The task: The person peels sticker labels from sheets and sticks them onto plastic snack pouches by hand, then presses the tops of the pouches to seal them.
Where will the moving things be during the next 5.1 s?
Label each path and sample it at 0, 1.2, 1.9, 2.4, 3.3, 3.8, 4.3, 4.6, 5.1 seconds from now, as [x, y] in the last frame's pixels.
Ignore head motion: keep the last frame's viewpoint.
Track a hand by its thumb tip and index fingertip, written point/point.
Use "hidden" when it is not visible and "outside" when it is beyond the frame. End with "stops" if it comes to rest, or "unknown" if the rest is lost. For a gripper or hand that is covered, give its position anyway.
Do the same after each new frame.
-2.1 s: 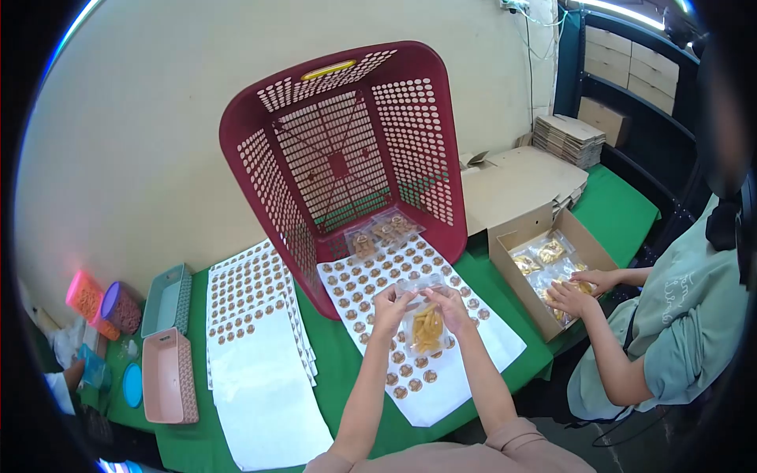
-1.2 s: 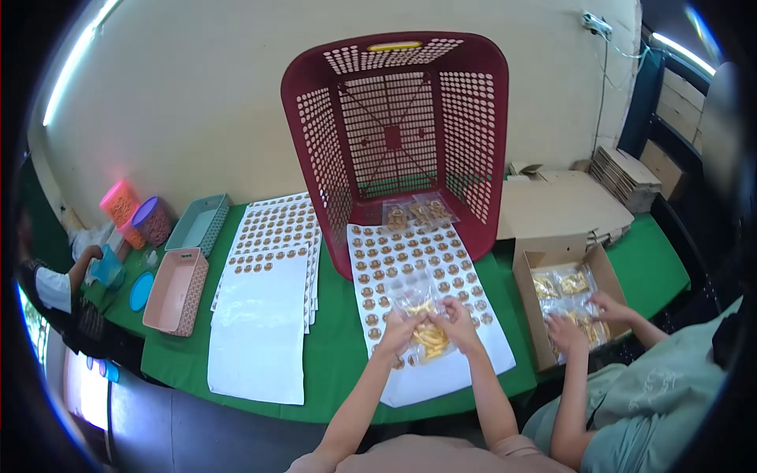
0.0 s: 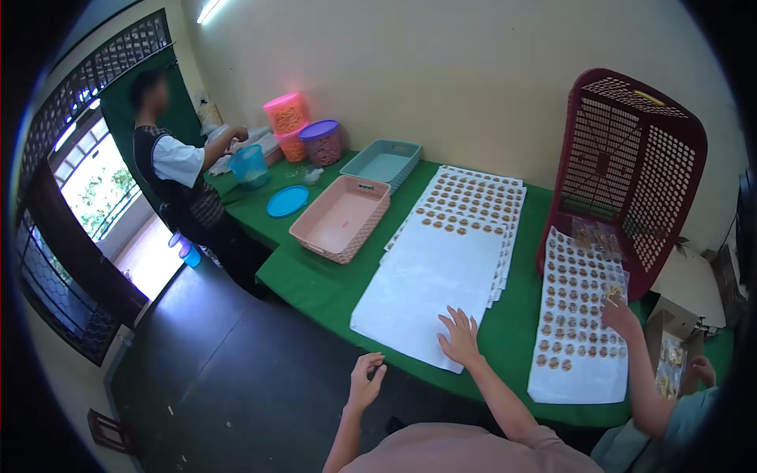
clear pouch of yellow snack sticks: hidden hidden hidden hidden hidden [319, 181] [319, 181] [342, 225] [303, 202]
round brown sticker label: [459, 231] [459, 231] [462, 226] [466, 212] [403, 259] [460, 275] [482, 306] [440, 302] [317, 228]
left hand: [383, 367]/[381, 357] [431, 342]/[433, 315] [431, 339]/[433, 313] [421, 292]/[420, 289] [395, 254]/[396, 256] [375, 268]/[374, 267] [335, 217]/[330, 213] [348, 229]/[337, 224] [307, 206]/[319, 209]
right hand: [441, 337]/[443, 319] [453, 246]/[461, 236] [458, 223]/[463, 226] [455, 226]/[465, 209] [405, 256]/[412, 249] [459, 272]/[459, 270] [478, 307]/[480, 307] [436, 304]/[437, 305] [309, 224]/[313, 221]

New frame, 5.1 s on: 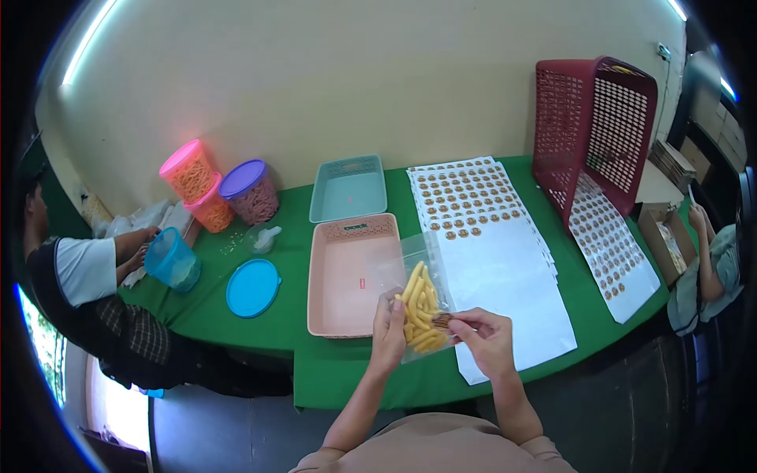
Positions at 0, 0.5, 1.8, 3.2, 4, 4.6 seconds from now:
clear pouch of yellow snack sticks: [418, 300] [514, 327] [675, 354] [628, 268] [671, 262] [667, 243]
round brown sticker label: [442, 320] [498, 336] [644, 368] [606, 287] [651, 274] [647, 258]
left hand: [395, 300]/[403, 291] [493, 331]/[482, 305] [648, 364]/[646, 360] [605, 254]/[601, 258] [653, 251]/[646, 249] [644, 234]/[642, 235]
right hand: [453, 325]/[449, 316] [517, 340]/[520, 318] [654, 366]/[651, 361] [611, 283]/[604, 281] [647, 250]/[642, 248] [647, 233]/[645, 233]

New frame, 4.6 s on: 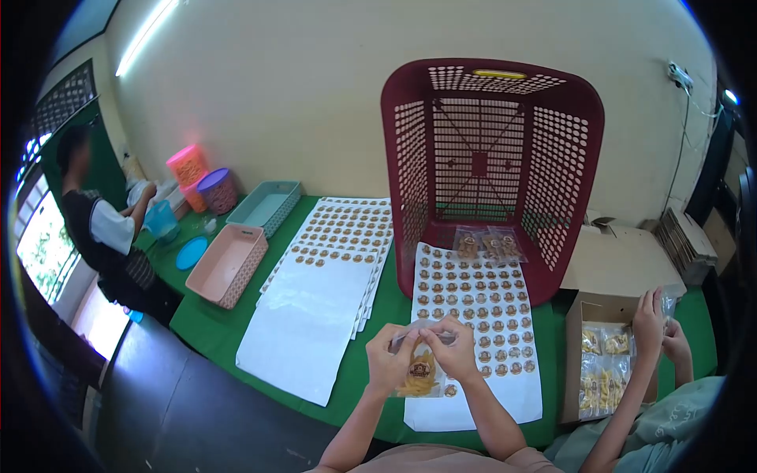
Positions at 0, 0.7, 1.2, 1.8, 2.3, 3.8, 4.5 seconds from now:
clear pouch of yellow snack sticks: [420, 364] [430, 357] [391, 363] [307, 382] [294, 369] [299, 348] [278, 371]
round brown sticker label: [421, 369] [430, 368] hidden hidden hidden hidden [279, 376]
left hand: [411, 331]/[414, 332] [423, 329]/[423, 333] [406, 377]/[394, 352] [295, 357]/[306, 363] [293, 356]/[300, 358] [286, 339]/[289, 320] [283, 349]/[293, 346]
right hand: [425, 334]/[425, 331] [462, 337]/[451, 336] [420, 373]/[394, 359] [309, 367]/[311, 365] [299, 363]/[303, 358] [315, 347]/[317, 344] [287, 351]/[290, 344]

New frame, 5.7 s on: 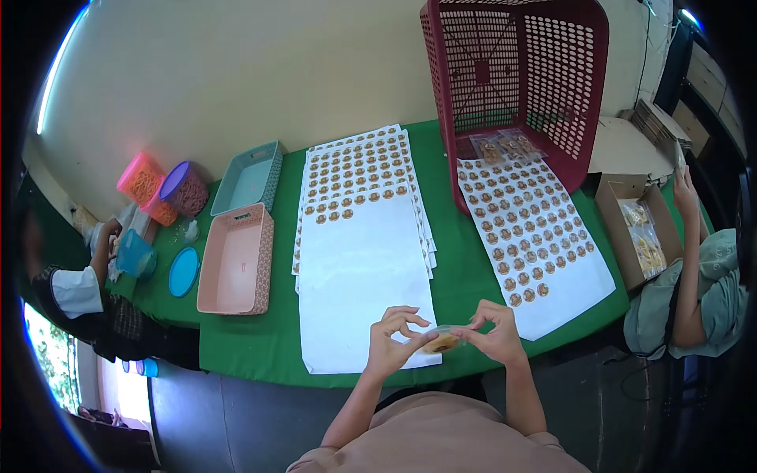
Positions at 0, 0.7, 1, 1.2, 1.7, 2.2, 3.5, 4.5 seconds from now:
clear pouch of yellow snack sticks: [440, 341] [456, 311] [479, 307] [499, 297] [545, 267] [558, 276] [574, 309] [554, 233]
left hand: [431, 334]/[414, 342] [459, 324]/[451, 311] [478, 313]/[470, 314] [500, 301]/[490, 310] [550, 289]/[525, 279] [560, 286]/[554, 284] [568, 283]/[566, 280] [575, 252]/[558, 233]
right hand: [456, 332]/[473, 333] [465, 314]/[467, 317] [490, 309]/[493, 312] [510, 307]/[513, 303] [555, 277]/[557, 280] [580, 278]/[569, 269] [575, 279]/[562, 278] [586, 245]/[563, 229]

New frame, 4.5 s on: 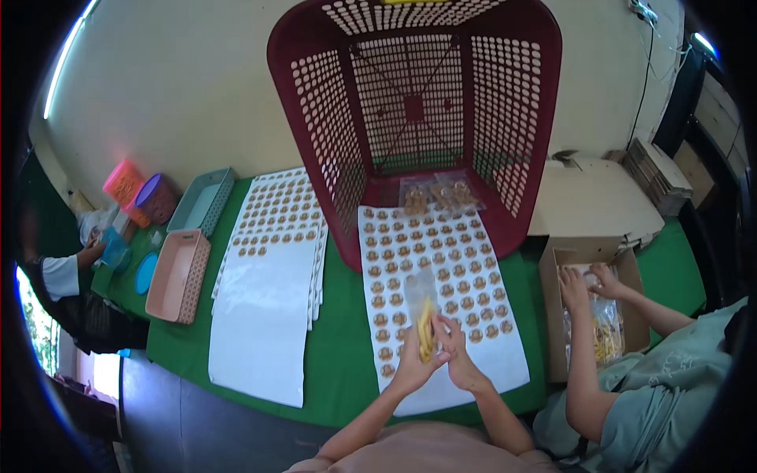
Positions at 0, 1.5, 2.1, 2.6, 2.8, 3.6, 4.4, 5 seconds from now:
clear pouch of yellow snack sticks: [423, 319] [658, 245] stops
left hand: [442, 348]/[426, 320] [287, 383]/[272, 372] [278, 398]/[271, 380] [281, 404]/[271, 384] [242, 363]/[240, 349] [236, 311]/[232, 294] unknown
right hand: [446, 348]/[436, 317] [450, 362]/[449, 361] [275, 378]/[273, 365] [259, 344]/[262, 323] [259, 344]/[262, 324] [252, 330]/[258, 316] [246, 271]/[255, 256] [249, 257]/[260, 236]

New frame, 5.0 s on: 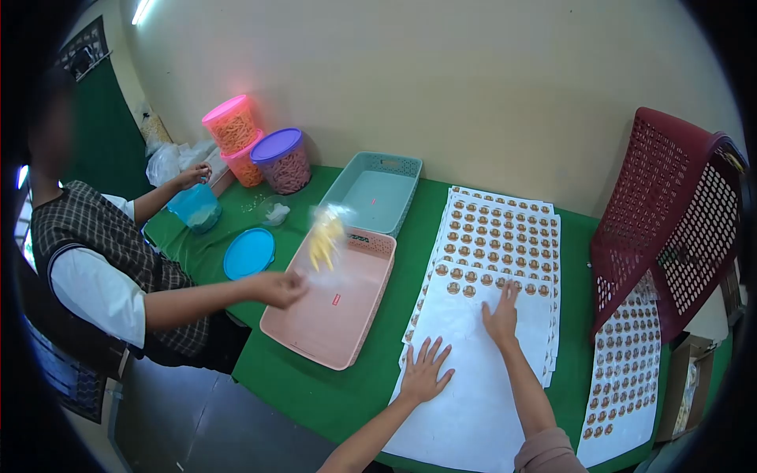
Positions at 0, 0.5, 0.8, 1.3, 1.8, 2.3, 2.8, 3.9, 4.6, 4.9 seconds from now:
clear pouch of yellow snack sticks: [324, 240] [324, 240] [324, 240] [345, 305] [288, 315] [355, 439] outside hidden hidden outside
round brown sticker label: [502, 285] [452, 365] [460, 360] [440, 433] [406, 426] [364, 467] outside hidden outside outside
left hand: [452, 370]/[448, 346] [442, 368]/[446, 347] [358, 327]/[365, 318] [327, 312]/[345, 306] [286, 321]/[293, 312] [325, 431]/[371, 436] outside unknown
right hand: [485, 304]/[506, 283] [456, 371]/[467, 365] [459, 367]/[460, 363] [434, 442]/[437, 439] [394, 440]/[400, 437] outside outside unknown

